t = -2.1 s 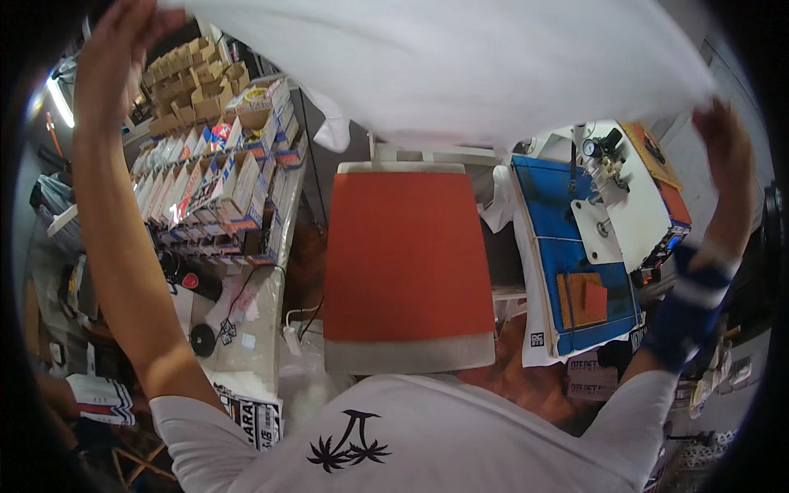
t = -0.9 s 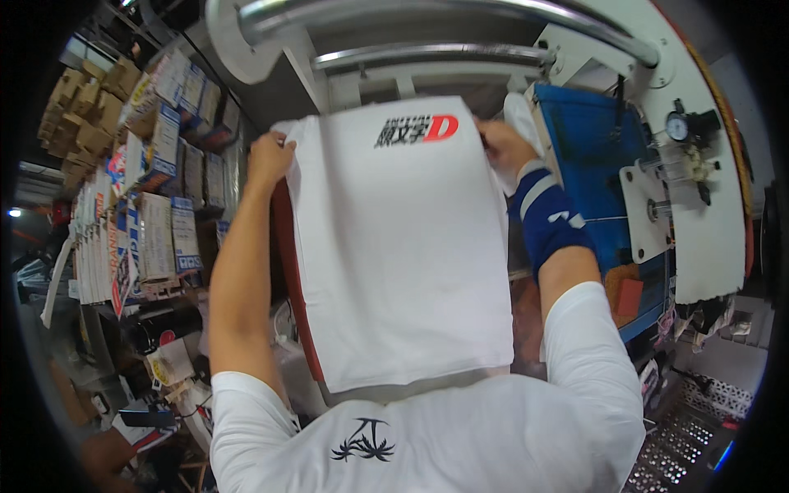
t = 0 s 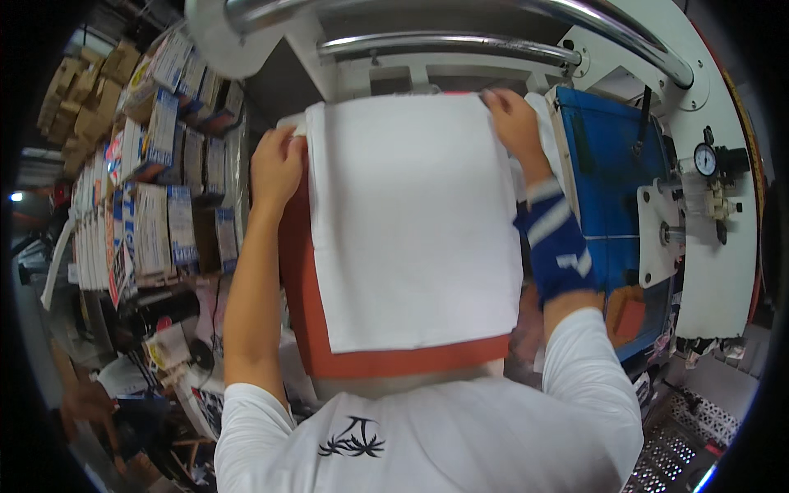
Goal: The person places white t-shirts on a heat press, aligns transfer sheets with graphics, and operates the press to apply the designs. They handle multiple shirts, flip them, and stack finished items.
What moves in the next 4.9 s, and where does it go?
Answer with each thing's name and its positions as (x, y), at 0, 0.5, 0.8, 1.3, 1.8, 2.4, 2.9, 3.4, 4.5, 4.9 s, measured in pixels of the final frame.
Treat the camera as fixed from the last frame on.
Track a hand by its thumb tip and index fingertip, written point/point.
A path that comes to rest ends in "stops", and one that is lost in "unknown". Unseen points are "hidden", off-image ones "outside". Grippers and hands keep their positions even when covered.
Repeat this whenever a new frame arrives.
white t-shirt with red and black logo: (413, 222) (425, 221) (421, 220) (419, 217) (413, 214) (417, 217) (425, 213) (413, 235) (409, 231) (409, 239)
left hand: (295, 135)/(293, 128) (343, 326)/(337, 327) (332, 311)/(321, 303) (321, 102)/(311, 96) (333, 114)/(334, 106) (324, 314)/(322, 311) (350, 321)/(344, 320) (350, 328)/(343, 327) (341, 315)/(342, 293) (345, 343)/(352, 335)
right hand: (490, 93)/(491, 95) (551, 285)/(541, 277) (532, 301)/(536, 300) (501, 103)/(497, 105) (457, 86)/(465, 83) (529, 288)/(527, 298) (551, 271)/(548, 272) (498, 305)/(504, 302) (384, 304)/(383, 272) (377, 349)/(369, 324)

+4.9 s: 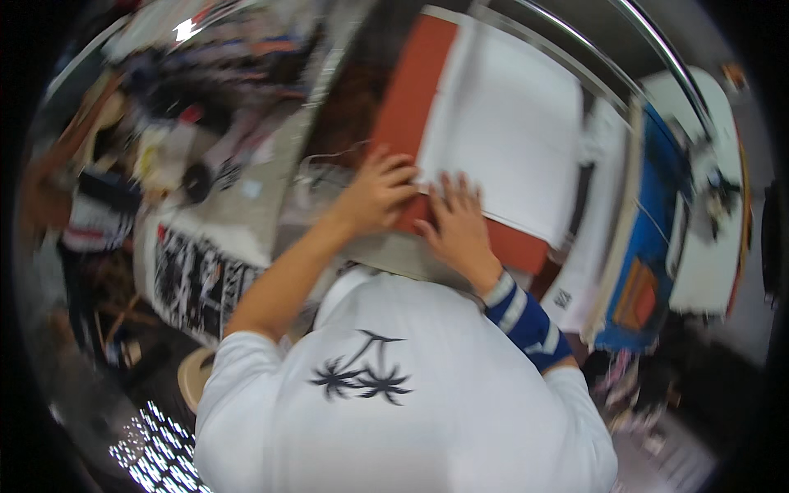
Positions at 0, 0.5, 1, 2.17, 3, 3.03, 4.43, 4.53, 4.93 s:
small black square logo transfer: hidden (231, 167) hidden (441, 219) (474, 186) (474, 186) (444, 161) stops
left hand: (401, 199)/(417, 190) (241, 178)/(239, 175) (250, 154)/(240, 152) (430, 216)/(427, 213) (444, 200)/(440, 199) (442, 199)/(438, 198) (395, 166)/(416, 154) (398, 162)/(423, 150) (405, 159)/(437, 156)
right hand: (430, 218)/(439, 187) (445, 236)/(444, 228) (442, 243)/(441, 236) (454, 217)/(451, 215) (485, 179)/(485, 170) (485, 179)/(484, 171) (452, 166)/(457, 153) stops

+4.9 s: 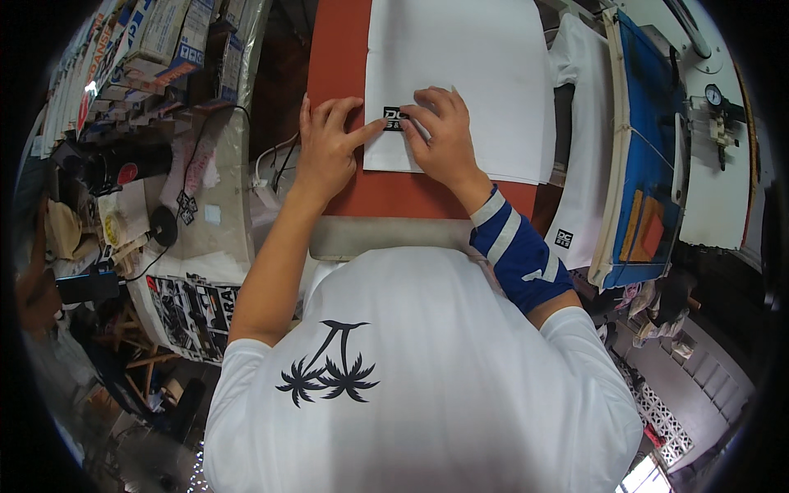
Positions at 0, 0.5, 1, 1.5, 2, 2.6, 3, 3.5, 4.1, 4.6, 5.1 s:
left hand: (349, 136)/(383, 123) (347, 137)/(380, 122) (364, 143)/(354, 142) (389, 154)/(383, 152) (363, 136)/(387, 122) (358, 135)/(385, 124) (360, 135)/(384, 124) (349, 138)/(368, 130) (354, 133)/(381, 120) (353, 131)/(383, 120) unknown

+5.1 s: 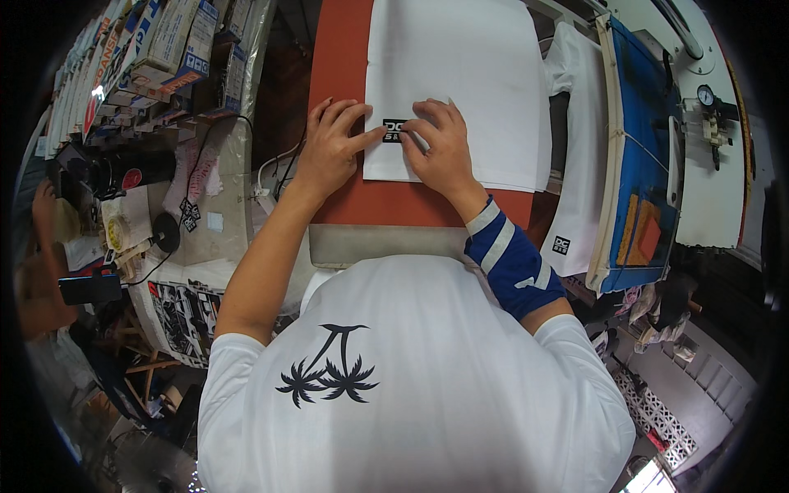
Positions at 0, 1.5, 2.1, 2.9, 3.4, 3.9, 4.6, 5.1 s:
right hand: (406, 137)/(409, 129) (515, 136)/(517, 129) (679, 248)/(682, 249) (666, 232)/(683, 245) (665, 237)/(679, 259) (664, 242)/(679, 257) (665, 234)/(681, 252) (664, 246)/(680, 258)

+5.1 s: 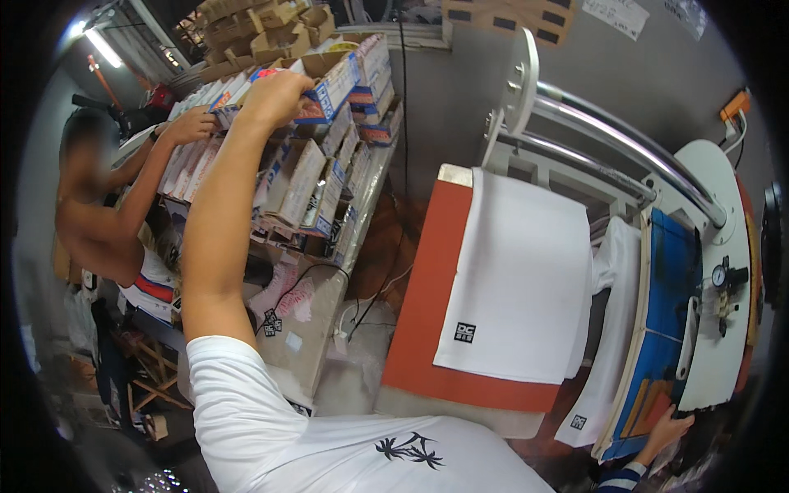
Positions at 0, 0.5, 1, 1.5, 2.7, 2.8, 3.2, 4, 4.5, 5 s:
open blue and white cardboard box: (323, 86) (327, 107) stops
white cardboard box holding a tape roll: (361, 53) (361, 53) (359, 53) (347, 46) (337, 30) (347, 27) (331, 51) (342, 58) stops
heat press head with blue platen: (687, 335) (687, 335) (687, 335) (687, 335) (687, 335) (687, 335) (687, 335) (675, 329) (634, 338) (550, 332)
left hand: (304, 106)/(309, 96) (332, 96)/(313, 92) (362, 57)/(354, 44) (350, 36)/(346, 23) (331, 16)/(333, 5) (337, 12)/(339, 4) (355, 44)/(355, 35) (391, 318)/(393, 311) (396, 397)/(399, 387) (359, 429)/(361, 422)
right hand: (678, 407)/(693, 413) (677, 415)/(691, 422) (676, 422)/(689, 428) (676, 414)/(687, 425) (675, 413)/(689, 419) (674, 414)/(690, 421) (672, 413)/(690, 424) (671, 397)/(684, 403) (624, 416)/(648, 409) (540, 418)/(630, 416)

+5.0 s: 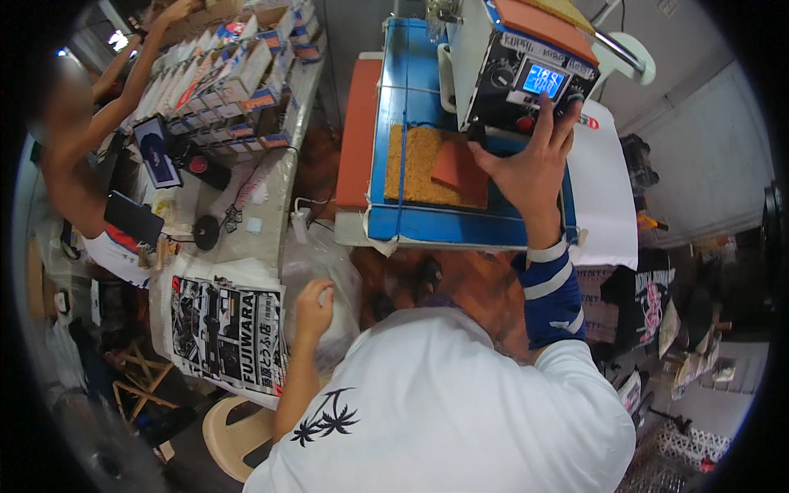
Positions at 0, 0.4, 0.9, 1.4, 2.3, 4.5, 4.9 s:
white t-shirt with red and black logo: (602, 185) (602, 185) (602, 185) (573, 186) (606, 199) (673, 301) (610, 206)
heat press head with blue platen: (469, 111) (443, 116) stops
left hand: (332, 293)/(333, 287) (338, 329)/(337, 323) (401, 298)/(400, 293) (519, 267)/(525, 275) (543, 225)/(543, 218) (638, 310)/(633, 301) (577, 250)/(575, 234)
right hand: (482, 145)/(549, 95) (449, 140)/(513, 87) (489, 164)/(521, 119) (632, 254)/(632, 251) (645, 246)/(640, 247) (741, 225)/(736, 219) (637, 172)/(639, 169)

